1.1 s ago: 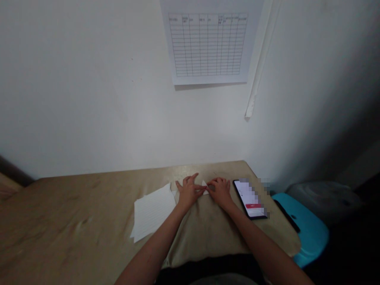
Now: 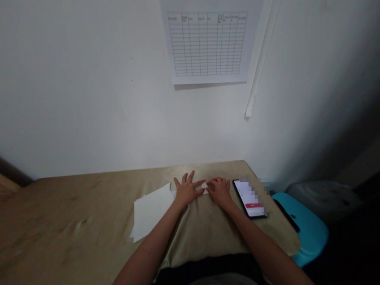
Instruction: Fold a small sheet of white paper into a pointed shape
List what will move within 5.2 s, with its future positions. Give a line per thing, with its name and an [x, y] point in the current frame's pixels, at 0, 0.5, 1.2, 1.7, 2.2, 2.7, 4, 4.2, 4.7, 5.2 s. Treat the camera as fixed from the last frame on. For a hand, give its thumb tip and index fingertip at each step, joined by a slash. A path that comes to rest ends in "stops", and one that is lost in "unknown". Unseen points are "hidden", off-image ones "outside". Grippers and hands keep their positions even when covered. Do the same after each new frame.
left hand: [204, 190]/[205, 181] [205, 193]/[207, 189] [205, 193]/[204, 188] [205, 192]/[204, 182] [205, 192]/[205, 192] [205, 192]/[205, 192] [204, 192]/[202, 183] [205, 195]/[203, 184] [203, 192]/[202, 186] [202, 190]/[201, 187]

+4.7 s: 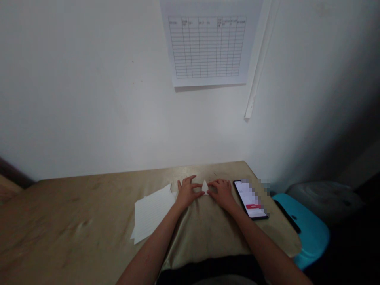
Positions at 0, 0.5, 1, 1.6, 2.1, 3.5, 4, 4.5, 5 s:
left hand: [203, 193]/[203, 187] [202, 191]/[202, 188] [201, 191]/[202, 190] [202, 194]/[203, 190] [202, 196]/[203, 195] [203, 195]/[203, 193] [201, 194]/[201, 194] [202, 195]/[203, 192] [203, 195]/[205, 192]
right hand: [209, 191]/[208, 186] [209, 190]/[208, 185] [209, 191]/[208, 187] [210, 192]/[206, 192] [210, 193]/[205, 193] [210, 191]/[205, 193] [210, 190]/[207, 193] [212, 189]/[208, 190] [211, 191]/[205, 190]

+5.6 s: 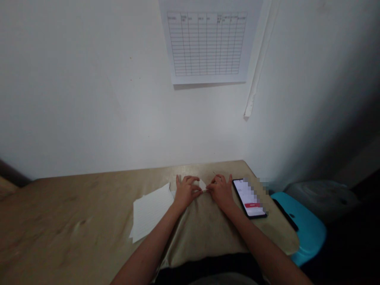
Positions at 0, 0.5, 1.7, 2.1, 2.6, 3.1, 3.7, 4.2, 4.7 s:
left hand: [202, 193]/[202, 192] [201, 191]/[201, 192] [201, 192]/[197, 178] [201, 192]/[197, 178] [200, 189]/[198, 177] [199, 189]/[200, 185] [202, 192]/[200, 185] [203, 194]/[201, 182] [201, 192]/[204, 186]

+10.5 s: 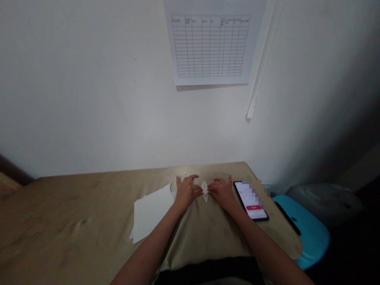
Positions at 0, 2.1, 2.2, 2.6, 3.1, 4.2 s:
small folded white paper: [205, 190] [206, 190] [207, 189] [208, 182] [208, 183] [207, 188]
left hand: [201, 193]/[203, 191] [203, 191]/[204, 183] [204, 190]/[205, 183] [207, 190]/[208, 182] [205, 188]/[207, 183] [205, 190]/[206, 186]
right hand: [211, 189]/[206, 191] [210, 188]/[208, 184] [210, 187]/[208, 183] [210, 184]/[209, 182] [209, 185]/[208, 185] [208, 187]/[207, 186]

